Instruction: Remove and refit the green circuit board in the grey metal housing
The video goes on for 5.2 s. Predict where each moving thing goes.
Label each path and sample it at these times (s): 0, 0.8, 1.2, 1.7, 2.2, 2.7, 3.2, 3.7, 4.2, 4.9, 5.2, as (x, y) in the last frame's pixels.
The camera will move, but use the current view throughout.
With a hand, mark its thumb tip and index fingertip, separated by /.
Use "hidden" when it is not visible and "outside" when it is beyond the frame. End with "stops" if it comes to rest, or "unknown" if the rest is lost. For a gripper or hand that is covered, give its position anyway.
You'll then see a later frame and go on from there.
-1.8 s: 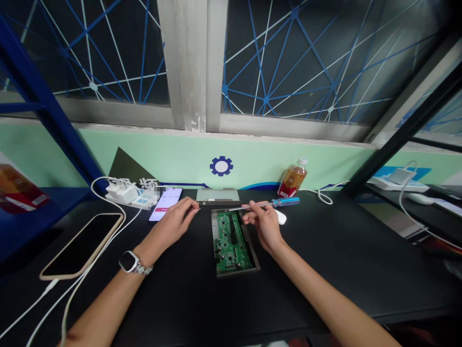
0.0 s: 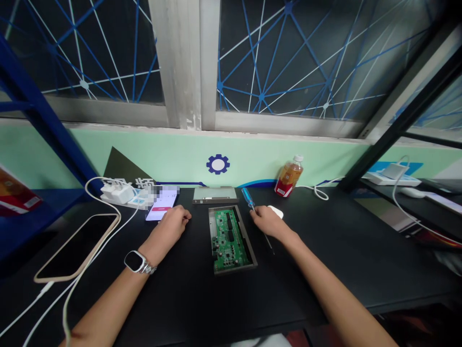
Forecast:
green circuit board: (230, 240) (230, 240) (225, 241) (220, 242) (216, 242) (208, 239) (208, 234) (218, 219) (219, 208) (219, 205) (225, 206)
blue-handled screwdriver: (255, 213) (253, 214) (247, 203) stops
left hand: (184, 219)/(189, 220) (204, 210)/(208, 207) (213, 208)/(216, 209) (214, 208)/(216, 208) (213, 206)/(214, 204) (205, 202)/(204, 199) (201, 198)/(205, 197) (215, 211)/(218, 206) (202, 203)/(208, 195) (207, 202)/(204, 197) (206, 211)/(202, 198)
right hand: (252, 211)/(256, 221) (245, 212)/(252, 214) (225, 230)/(234, 229) (223, 228)/(229, 231) (219, 226)/(226, 234) (212, 222)/(220, 235) (209, 217)/(217, 231) (225, 211)/(225, 224) (230, 211)/(236, 217) (231, 205)/(225, 204) (232, 204)/(222, 207)

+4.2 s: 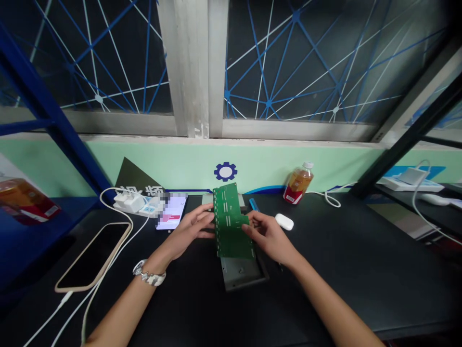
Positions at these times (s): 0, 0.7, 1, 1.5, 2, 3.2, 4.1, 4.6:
green circuit board: (232, 223) (231, 221) (236, 223) (239, 236) (231, 229) (229, 222) stops
left hand: (213, 216)/(219, 206) (218, 215)/(215, 209) (217, 223)/(213, 209) (214, 229)/(213, 218) (221, 239)/(212, 230) (218, 220)/(219, 207) (224, 223)/(223, 209) (213, 220)/(213, 201)
right hand: (242, 225)/(248, 231) (242, 217)/(235, 215) (243, 217)/(232, 218) (243, 229)/(234, 227) (251, 208)/(236, 217) (239, 243)/(230, 214) (230, 247)/(227, 215) (243, 238)/(231, 221)

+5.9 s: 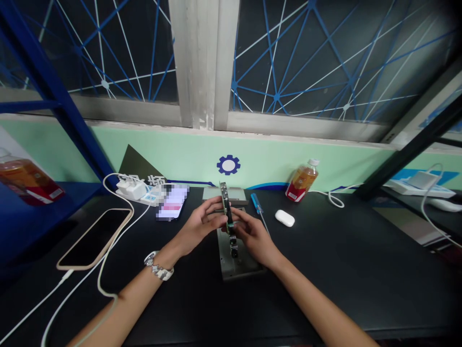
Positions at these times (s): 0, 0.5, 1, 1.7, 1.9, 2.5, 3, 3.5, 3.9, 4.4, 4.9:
green circuit board: (229, 220) (229, 224) (239, 231) (231, 222) (229, 217) (227, 218) (231, 210) (231, 222) (230, 221) (225, 221) (230, 218)
left hand: (226, 217)/(226, 198) (228, 242)/(229, 196) (230, 240)/(242, 210) (226, 217)/(216, 222) (220, 212)/(212, 217) (225, 212)/(228, 209) (218, 208)/(214, 208) (210, 214)/(213, 200) (221, 220)/(221, 206) (221, 219)/(223, 205) (217, 215)/(219, 205)
right hand: (231, 226)/(225, 210) (236, 217)/(238, 235) (237, 218)/(243, 236) (241, 218)/(243, 224) (247, 214)/(250, 214) (230, 231)/(230, 238) (242, 218)/(243, 233) (254, 219)/(244, 207) (242, 241)/(238, 202) (231, 254)/(229, 208) (239, 235)/(235, 206)

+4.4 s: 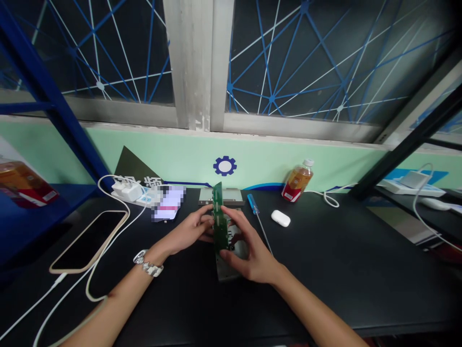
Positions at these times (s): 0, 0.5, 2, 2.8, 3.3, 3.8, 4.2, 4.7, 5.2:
green circuit board: (220, 222) (225, 219) (224, 224) (225, 222) (227, 235) (232, 229) (228, 230) (231, 230) (228, 220)
left hand: (216, 219)/(218, 206) (211, 215)/(214, 206) (215, 219)/(220, 207) (224, 232)/(221, 195) (223, 243)/(232, 215) (224, 239)/(223, 197) (223, 221)/(226, 216) (231, 238)/(228, 217) (224, 229)/(226, 211)
right hand: (225, 255)/(223, 209) (234, 236)/(230, 207) (229, 226)/(222, 212) (230, 224)/(229, 213) (230, 220)/(232, 236) (233, 220)/(238, 232) (234, 221)/(237, 230) (235, 221)/(234, 228) (237, 220)/(236, 224)

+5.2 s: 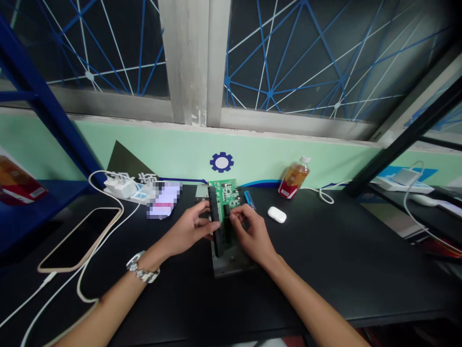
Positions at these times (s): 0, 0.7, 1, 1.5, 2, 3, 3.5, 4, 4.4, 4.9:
left hand: (220, 225)/(223, 208) (214, 219)/(219, 203) (218, 221)/(223, 207) (217, 219)/(218, 215) (213, 214)/(209, 209) (207, 213)/(206, 189) (216, 220)/(214, 196) (207, 207)/(209, 198) (218, 214)/(215, 208) (218, 216)/(223, 209)
right hand: (233, 217)/(232, 220) (227, 225)/(232, 227) (222, 231)/(229, 231) (236, 222)/(231, 222) (238, 217)/(238, 223) (242, 211)/(237, 204) (216, 258)/(222, 207) (230, 224)/(232, 200) (215, 245)/(223, 199) (226, 229)/(221, 201)

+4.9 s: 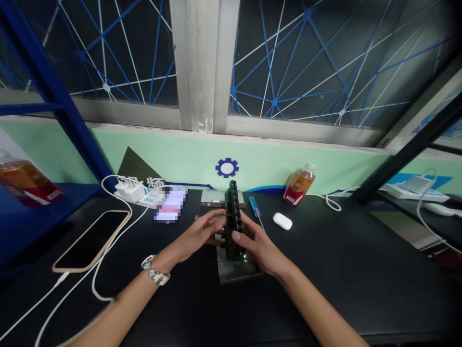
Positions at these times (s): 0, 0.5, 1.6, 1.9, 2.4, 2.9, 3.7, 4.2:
green circuit board: (235, 223) (226, 229) (226, 223) (230, 239) (242, 234) (232, 225) (227, 226) (231, 217)
left hand: (225, 221)/(229, 214) (214, 214)/(216, 210) (227, 241)/(221, 200) (228, 253)/(232, 210) (226, 233)/(225, 202) (228, 225)/(227, 220) (230, 225)/(235, 215) (216, 212)/(216, 204)
right hand: (233, 234)/(228, 206) (232, 227)/(224, 217) (234, 222)/(234, 239) (233, 222)/(233, 242) (240, 218)/(242, 229) (240, 221)/(242, 228) (227, 239)/(232, 241) (243, 220)/(245, 228)

